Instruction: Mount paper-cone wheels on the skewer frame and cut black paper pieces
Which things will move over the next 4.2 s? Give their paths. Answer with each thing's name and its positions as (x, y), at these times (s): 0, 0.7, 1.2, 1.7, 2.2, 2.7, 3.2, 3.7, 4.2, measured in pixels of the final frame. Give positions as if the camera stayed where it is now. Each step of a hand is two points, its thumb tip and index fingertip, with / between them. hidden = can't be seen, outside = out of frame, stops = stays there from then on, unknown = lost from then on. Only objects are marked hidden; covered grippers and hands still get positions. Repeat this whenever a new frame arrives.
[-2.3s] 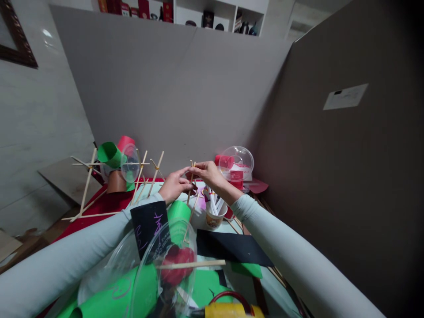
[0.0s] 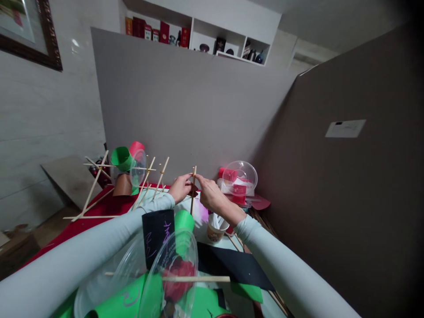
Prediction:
paper-cone wheel with black, green and red cones: (166, 272) (166, 272) (160, 284) (200, 156) (183, 152) (186, 166) (184, 170) (182, 171) (180, 170)
wooden skewer frame: (179, 194) (172, 206) stops
left hand: (199, 182)/(201, 179) (182, 185)/(183, 184) (115, 213)/(123, 206) (63, 253)/(84, 240) (67, 261)/(86, 246) (74, 260)/(90, 249) (76, 261)/(91, 250) (77, 263)/(92, 250) (75, 266)/(93, 253)
right hand: (204, 191)/(192, 178) (208, 274)/(205, 260) (195, 286)/(207, 295) (221, 173)/(224, 188) (197, 158)/(195, 158) (200, 173)/(198, 174) (198, 176)/(197, 178) (199, 176)/(200, 176) (197, 175)/(199, 171)

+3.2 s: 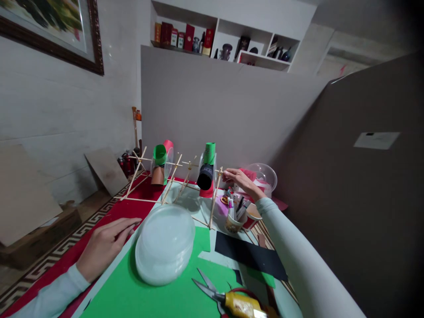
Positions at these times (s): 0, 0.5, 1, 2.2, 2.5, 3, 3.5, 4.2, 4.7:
right hand: (221, 174)/(220, 176) (221, 174)/(222, 174) (221, 173)/(222, 170) (215, 176)/(218, 172) (212, 179)/(214, 174) (219, 177)/(221, 173) (221, 166)/(205, 152) (219, 222)/(211, 230) (226, 188)/(214, 167)

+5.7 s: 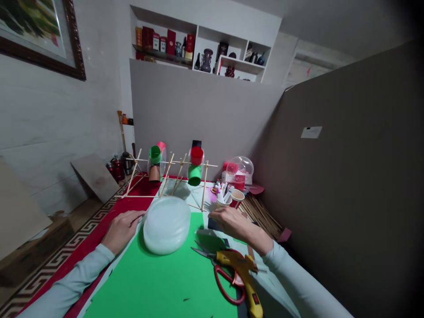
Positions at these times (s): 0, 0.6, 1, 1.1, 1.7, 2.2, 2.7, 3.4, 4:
right hand: (220, 219)/(216, 225) (204, 167)/(206, 162) (204, 169)/(206, 165) (203, 168)/(205, 165) (202, 171)/(205, 167) (206, 171)/(208, 167) (208, 162)/(203, 156) (202, 206)/(201, 210) (200, 194)/(194, 195)

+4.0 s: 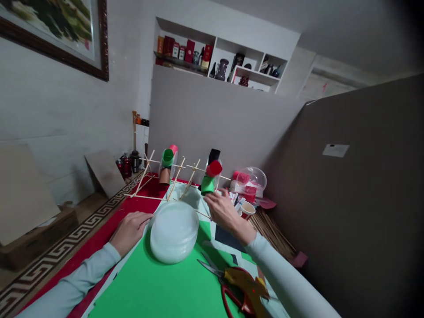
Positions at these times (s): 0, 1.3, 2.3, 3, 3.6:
left hand: (149, 219)/(154, 218) (146, 219)/(146, 217) (135, 200)/(137, 194) (138, 171)/(137, 169) (145, 166)/(153, 169)
right hand: (211, 202)/(204, 203) (253, 293)/(240, 278) (253, 272)/(239, 264) (176, 181)/(175, 172) (169, 175)/(173, 166)

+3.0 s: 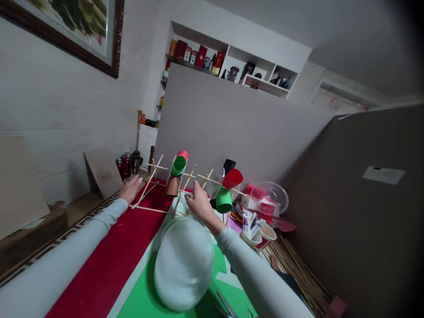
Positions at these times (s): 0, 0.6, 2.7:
left hand: (143, 178)/(142, 175) (152, 172)/(160, 176) (158, 177)/(157, 174)
right hand: (188, 195)/(187, 183) (178, 186)/(183, 175) (181, 193)/(184, 175)

